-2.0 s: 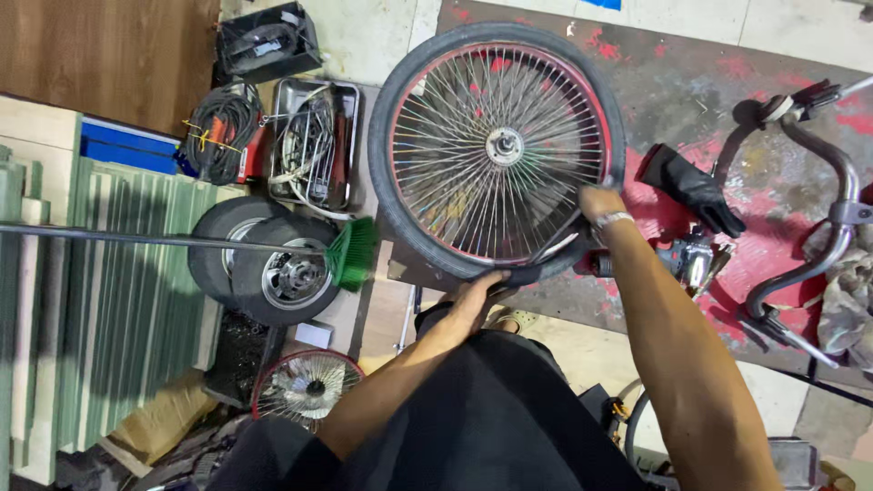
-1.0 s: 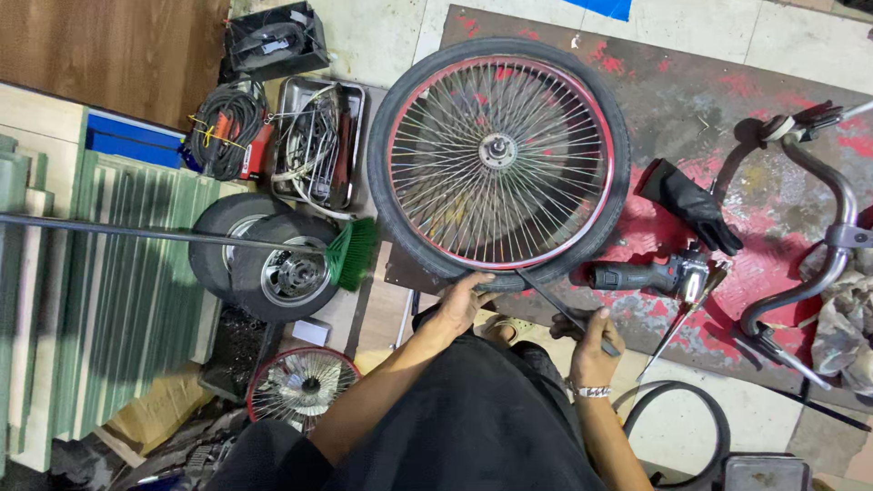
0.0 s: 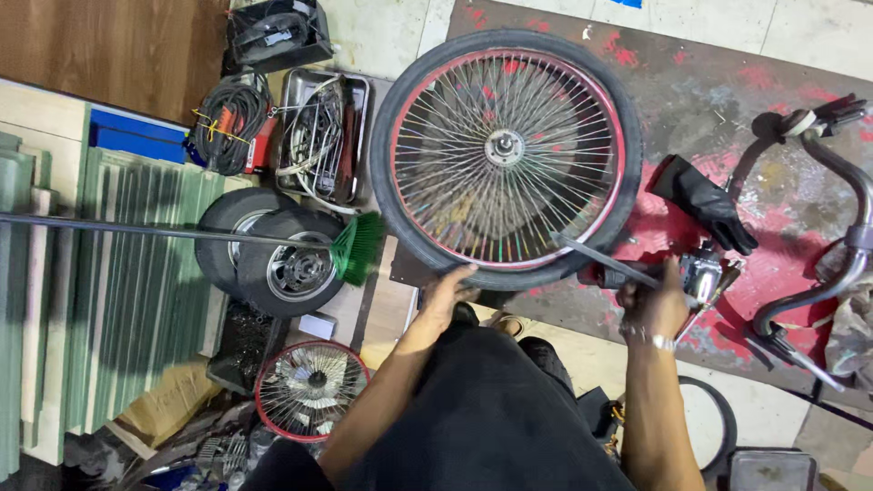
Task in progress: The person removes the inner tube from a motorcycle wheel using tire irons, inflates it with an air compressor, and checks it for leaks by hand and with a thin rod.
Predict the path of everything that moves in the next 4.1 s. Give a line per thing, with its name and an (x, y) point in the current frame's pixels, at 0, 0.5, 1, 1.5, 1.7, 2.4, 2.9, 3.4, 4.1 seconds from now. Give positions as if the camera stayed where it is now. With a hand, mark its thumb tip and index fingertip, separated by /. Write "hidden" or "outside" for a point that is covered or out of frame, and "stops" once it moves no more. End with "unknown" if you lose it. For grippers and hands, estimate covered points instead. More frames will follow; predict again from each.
red-rimmed spoked wheel with tire: (505, 153) (501, 155) (502, 155) (498, 154) (499, 156) (483, 162) (483, 163) (479, 160) (474, 163)
flat metal tire iron: (612, 263) (597, 319) (589, 314) (562, 203) (615, 211) (602, 313) (586, 311) (547, 205) (611, 283)
left hand: (470, 268)/(469, 262) (516, 273)/(517, 268) (517, 273)/(517, 270) (509, 273)/(514, 272) (501, 273)/(507, 270) (528, 275)/(525, 265) (518, 276)/(519, 270) (511, 276)/(512, 271) (514, 267)/(524, 264)
right hand: (667, 255)/(639, 268) (614, 321)/(602, 312) (601, 315)/(590, 307) (554, 156)/(572, 184) (629, 178)/(613, 193) (620, 310)/(598, 310) (609, 308)/(582, 300) (544, 169)/(562, 193) (633, 274)/(608, 272)

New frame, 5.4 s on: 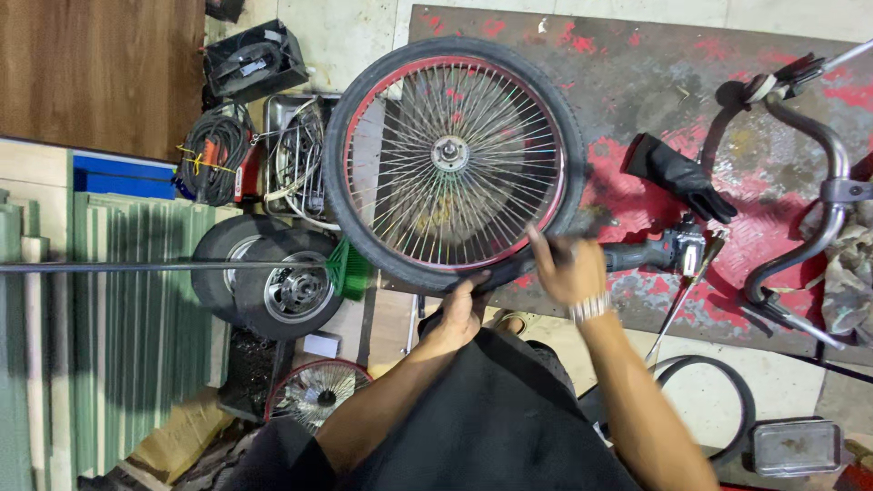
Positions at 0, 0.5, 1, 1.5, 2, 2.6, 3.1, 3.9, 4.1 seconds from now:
red-rimmed spoked wheel with tire: (453, 161) (452, 159) (459, 160) (502, 159) (496, 161) (507, 136) (524, 121) (521, 168) (515, 177)
flat metal tire iron: (562, 250) (591, 195) (650, 175) (715, 176) (715, 176) (715, 176) (715, 176) (715, 176) hidden
black rubber inner tube: hidden hidden hidden hidden hidden hidden hidden (544, 178) (482, 153)
left hand: (483, 276)/(483, 271) (481, 332)/(478, 311) (468, 291)/(474, 262) (556, 286)/(550, 247) (536, 291)/(530, 246) (559, 257)/(551, 227) (564, 231)/(559, 186) (527, 183)/(525, 189) (398, 151)/(404, 163)
right hand: (530, 233)/(546, 257) (638, 182)/(623, 207) (679, 184)/(646, 186) (608, 223)/(573, 219) (628, 198)/(586, 191) (583, 224)/(559, 204) (568, 203)/(555, 162) (576, 257)/(587, 241) (596, 258)/(589, 259)

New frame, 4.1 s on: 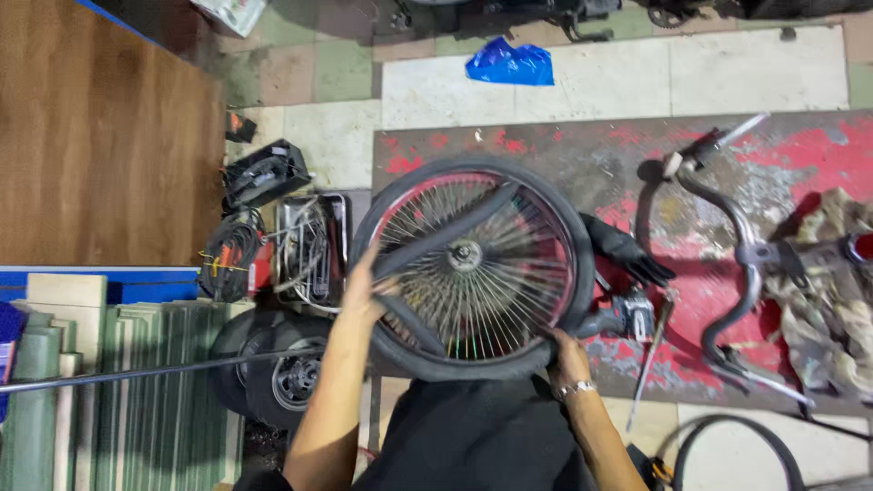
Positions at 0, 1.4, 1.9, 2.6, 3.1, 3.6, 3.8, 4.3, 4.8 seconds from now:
black rubber inner tube: (430, 248) (496, 287) (485, 244) (472, 245) (471, 232) (467, 223) (470, 225) (474, 248) (476, 255)
left hand: (355, 257)/(363, 265) (444, 284)/(432, 256) (401, 284)/(386, 276) (400, 342)/(396, 325) (400, 333)/(375, 312) (402, 334)/(366, 316) (399, 326)/(355, 305) (383, 329)/(362, 305) (384, 331)/(358, 309)
right hand: (549, 328)/(546, 329) (566, 315)/(578, 291) (489, 319)/(494, 278) (442, 324)/(448, 314) (444, 286)/(463, 281) (450, 233)/(462, 230) (457, 260)/(466, 254) (401, 341)/(393, 321) (420, 308)/(420, 306)

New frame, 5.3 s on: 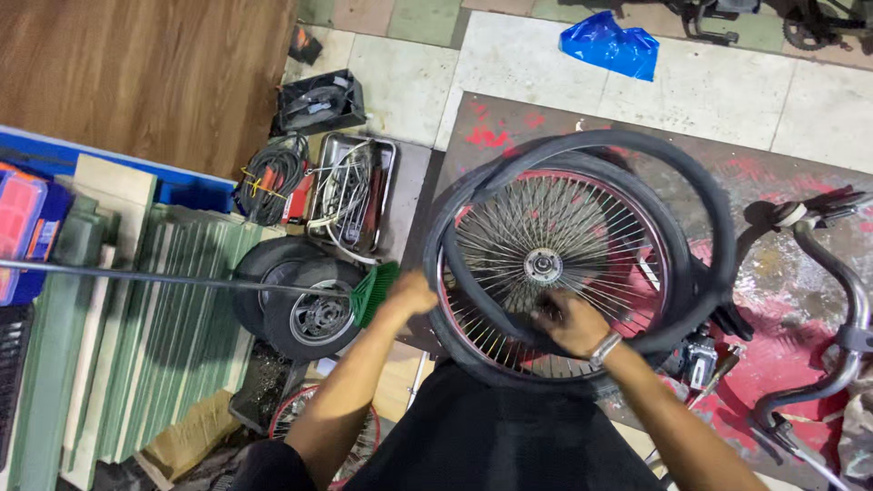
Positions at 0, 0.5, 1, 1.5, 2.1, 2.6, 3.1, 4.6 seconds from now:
red-rimmed spoked wheel with tire: (551, 269) (547, 264) (549, 257) (550, 259) (541, 265) (541, 269) (533, 275) (538, 298)
black rubber inner tube: (587, 243) (557, 227) (519, 229) (509, 237) (499, 242) (501, 243) (497, 250) (532, 287)
left hand: (437, 293)/(417, 269) (430, 266)/(424, 277) (447, 359)/(458, 329) (477, 371)/(496, 357) (479, 381)/(494, 347) (481, 382)/(492, 365) (465, 376)/(479, 372) (495, 403)/(483, 391)
right hand: (536, 315)/(546, 295) (500, 330)/(510, 302) (521, 390)/(516, 358) (513, 397)/(518, 369) (511, 397)/(522, 378) (517, 402)/(528, 377) (505, 406)/(499, 376) (517, 451)/(514, 417)

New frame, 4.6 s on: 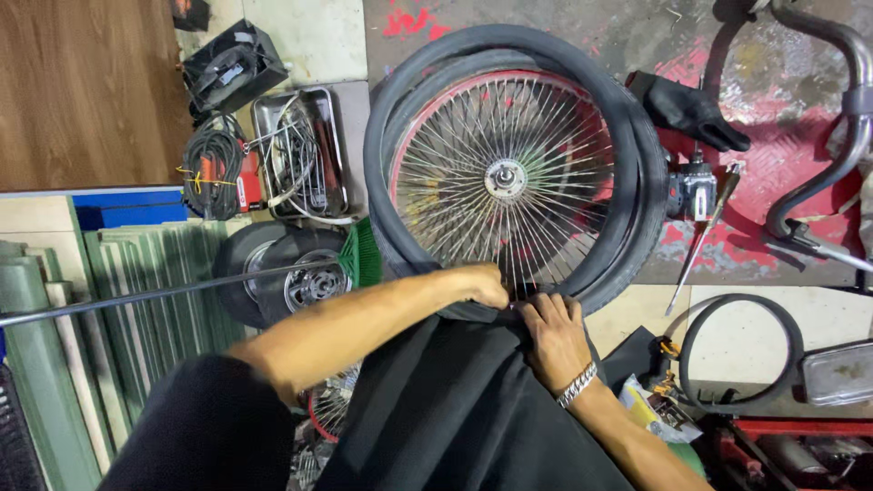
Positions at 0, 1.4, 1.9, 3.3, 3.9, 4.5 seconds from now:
red-rimmed spoked wheel with tire: (513, 180) (500, 187) (505, 168) (545, 126) (545, 126) hidden
black rubber inner tube: (501, 166) (500, 169) (506, 148) outside outside outside
left hand: (500, 301)/(486, 295) (540, 295)/(525, 297) (541, 279)/(522, 292) outside outside outside
right hand: (530, 334)/(518, 302) (552, 307)/(552, 299) (557, 294)/(559, 281) (576, 257)/(570, 250) outside outside

